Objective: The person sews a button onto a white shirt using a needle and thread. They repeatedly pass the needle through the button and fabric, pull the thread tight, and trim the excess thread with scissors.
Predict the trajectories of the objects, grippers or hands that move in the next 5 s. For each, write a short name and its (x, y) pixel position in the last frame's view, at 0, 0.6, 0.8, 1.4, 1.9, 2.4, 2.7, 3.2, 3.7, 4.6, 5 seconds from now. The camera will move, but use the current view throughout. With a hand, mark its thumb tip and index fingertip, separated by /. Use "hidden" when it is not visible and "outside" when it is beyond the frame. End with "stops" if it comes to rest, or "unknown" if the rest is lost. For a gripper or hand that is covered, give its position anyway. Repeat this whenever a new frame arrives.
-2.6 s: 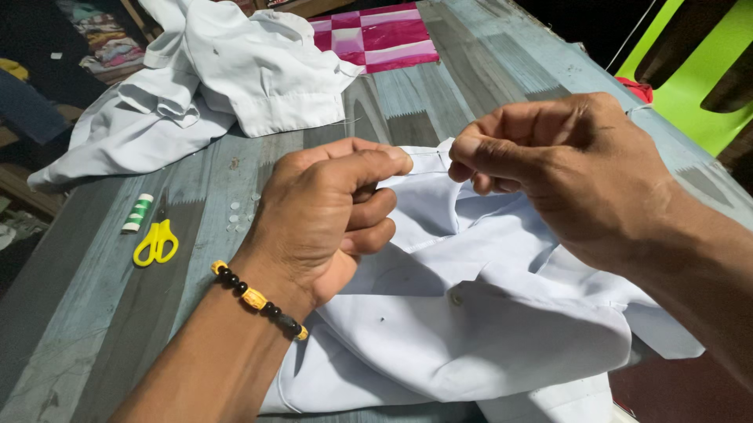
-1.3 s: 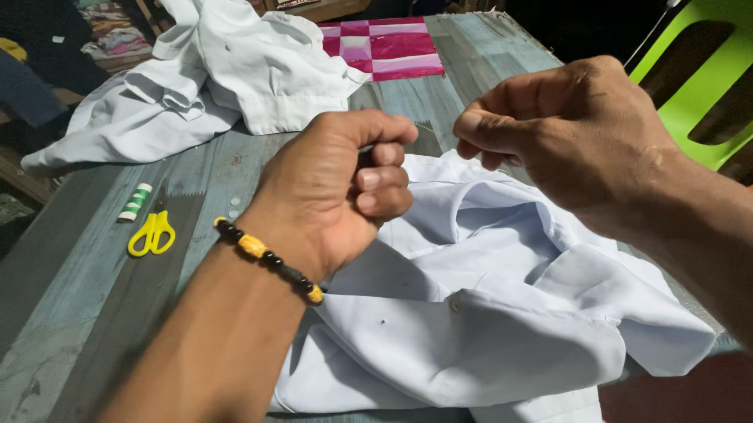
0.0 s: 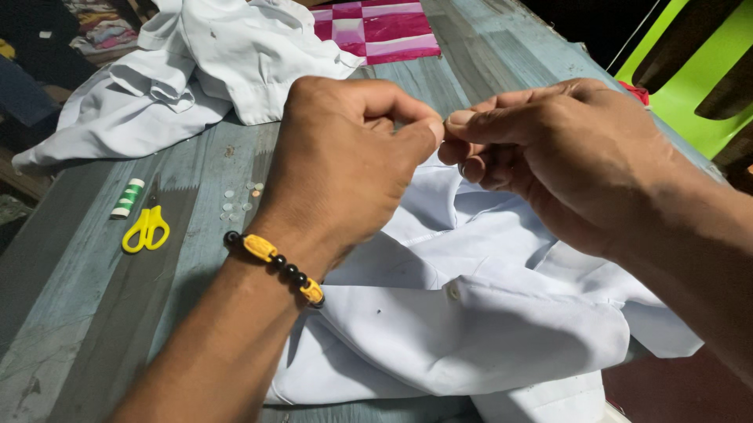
sewing needle with thread: hidden hidden (437, 131) (416, 154) (456, 160) (447, 154) (441, 151) (433, 146) (447, 165) (440, 161) (446, 157)
left hand: (432, 129)/(433, 139) (436, 135)/(432, 141) (435, 130)/(419, 143) (412, 117)/(418, 128) (419, 116)/(391, 132) (440, 127)/(430, 143) (448, 129)/(432, 147) (420, 123)/(408, 137) (428, 122)/(425, 133) (427, 116)/(410, 135) (436, 125)/(433, 131)
right hand: (456, 114)/(455, 143) (471, 128)/(460, 144) (468, 132)/(455, 153) (472, 102)/(450, 126) (451, 118)/(452, 94) (468, 128)/(471, 129) (456, 135)/(459, 158) (478, 111)/(484, 112) (456, 127)/(467, 120) (479, 138)/(481, 140) (458, 115)/(476, 112)

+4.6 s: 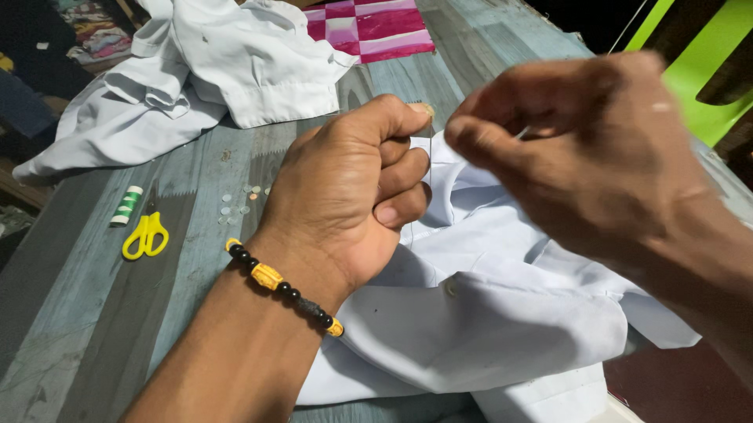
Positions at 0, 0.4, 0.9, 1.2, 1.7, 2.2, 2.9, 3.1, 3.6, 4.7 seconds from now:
sewing needle with thread: (431, 157) (436, 152) (437, 164) (443, 159) (454, 152) (446, 160) (439, 160) (438, 160) hidden hidden
left hand: (415, 111)/(398, 131) (425, 119)/(422, 126) (435, 114)/(437, 124) (454, 104)/(452, 134) (446, 111)/(438, 136) (422, 122)/(419, 142) (424, 130)/(445, 185) (427, 135)/(447, 148) (399, 114)/(421, 139) (234, 0)/(282, 46)
right hand: (471, 131)/(474, 134) (446, 109)/(466, 104) (458, 118)/(472, 110) (469, 118)/(489, 126) (495, 100)/(486, 124) (494, 119)/(491, 132) (492, 132)/(481, 148) (466, 157)/(461, 172) (459, 166)/(440, 159) (479, 197)/(453, 177)

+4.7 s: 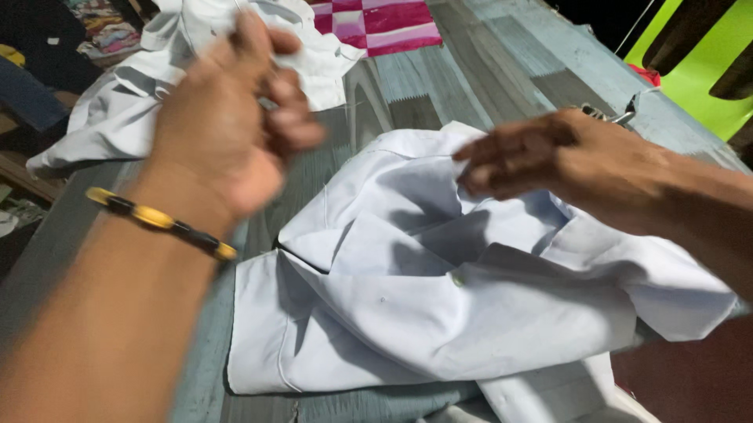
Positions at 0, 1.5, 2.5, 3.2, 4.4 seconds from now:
white shirt: (471, 284) (470, 272) (471, 259) (472, 265) (477, 265)
small pale button: (456, 278) (490, 204) (488, 183) (488, 174) (490, 174)
left hand: (245, 1)/(290, 44) (250, 100)/(260, 119) (332, 133)/(331, 136) (428, 162)/(434, 160) (430, 182)/(446, 178)
right hand: (481, 188)/(456, 169) (489, 206)/(483, 208) (504, 180)/(493, 186) (509, 173)/(494, 170) (508, 181)/(497, 176)

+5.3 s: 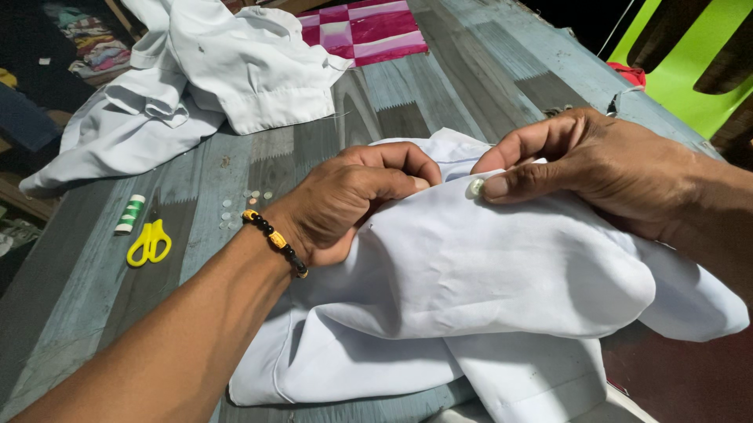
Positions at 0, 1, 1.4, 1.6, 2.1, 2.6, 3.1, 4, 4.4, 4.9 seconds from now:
sewing needle with thread: hidden hidden hidden hidden hidden hidden (429, 192) hidden hidden (225, 162)
small pale button: (476, 187) (476, 191) (470, 191) (470, 185) (460, 204) (445, 202) (430, 200) (443, 181) (452, 186) (464, 194)
left hand: (423, 194)/(438, 189) (421, 195)/(438, 189) (429, 203)/(439, 194) (431, 203)/(442, 194) (431, 205)/(441, 195) (462, 202)/(460, 190) (428, 170)/(426, 168) (351, 122)/(356, 143) (219, 83)/(195, 115) (203, 155)/(187, 169)
right hand: (494, 191)/(485, 185) (495, 191)/(479, 193) (487, 192)/(476, 188) (482, 183)/(465, 161) (479, 206)/(468, 207) (484, 195)/(471, 197) (443, 198)/(436, 190) (449, 186)/(444, 185) (460, 191)/(461, 187) (472, 197)/(474, 193)

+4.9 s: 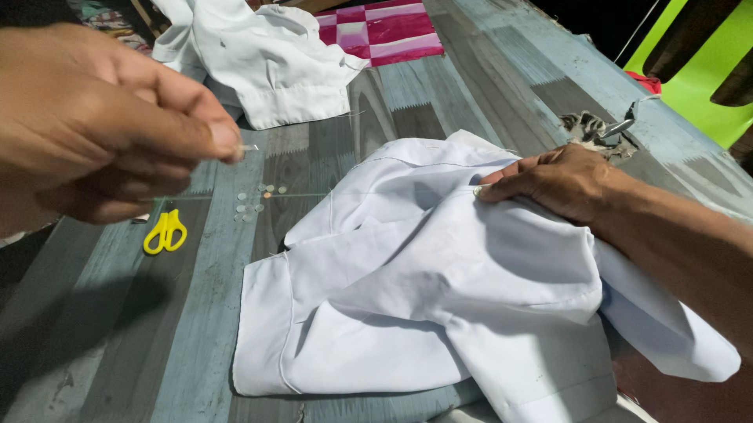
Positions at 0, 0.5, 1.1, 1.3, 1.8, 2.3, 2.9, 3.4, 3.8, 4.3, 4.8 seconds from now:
sewing needle with thread: (248, 147) (212, 171) (308, 105) (357, 127) (467, 177) (469, 176) (478, 172) (471, 171) (464, 170) (457, 168) (434, 160)
small pale button: (479, 192) (480, 203) (478, 189) (480, 181) (483, 174) (482, 174) (477, 177) (472, 179) (468, 180) (462, 182) (456, 185)
left hand: (229, 138)/(212, 151) (182, 158)/(166, 156) (245, 127)/(261, 116) (409, 162)/(416, 167) (448, 170)/(450, 175) (458, 168)/(455, 177) (451, 181)/(450, 169) (476, 162)/(465, 150) (472, 160)/(444, 181) (460, 163)/(461, 166) (418, 142)/(422, 156)
right hand: (487, 194)/(490, 190) (486, 207)/(488, 201) (489, 195)/(492, 191) (489, 184)/(485, 181) (506, 175)/(490, 173) (506, 177)/(488, 173) (491, 183)/(480, 181) (492, 176)/(484, 174) (481, 168)/(477, 164) (485, 183)/(469, 175) (478, 183)/(464, 178)

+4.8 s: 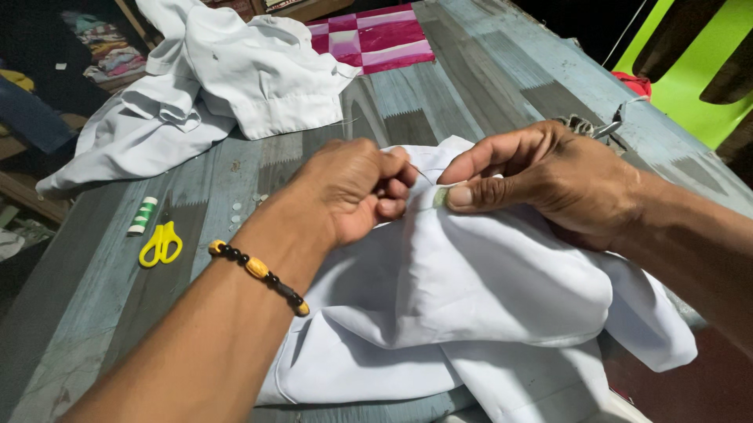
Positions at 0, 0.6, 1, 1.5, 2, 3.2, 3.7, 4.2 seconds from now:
sewing needle with thread: (420, 173) (338, 122) (310, 155) (281, 189) hidden (423, 137) hidden hidden
small pale button: (441, 197) (449, 199) (457, 194) (466, 196) (487, 187) (473, 189) (469, 184) (464, 176)
left hand: (404, 155)/(408, 169) (317, 121)/(320, 136) (307, 150)/(323, 170) (263, 191)/(266, 203) (233, 213)/(233, 218) (416, 150)/(421, 151) (412, 198)/(421, 197) (414, 193)/(424, 191)
right hand: (462, 195)/(449, 190) (470, 194)/(455, 189) (475, 189)/(460, 186) (482, 191)/(466, 189) (499, 183)/(481, 185) (496, 184)/(478, 179) (491, 181)/(475, 178) (490, 174)/(472, 170)

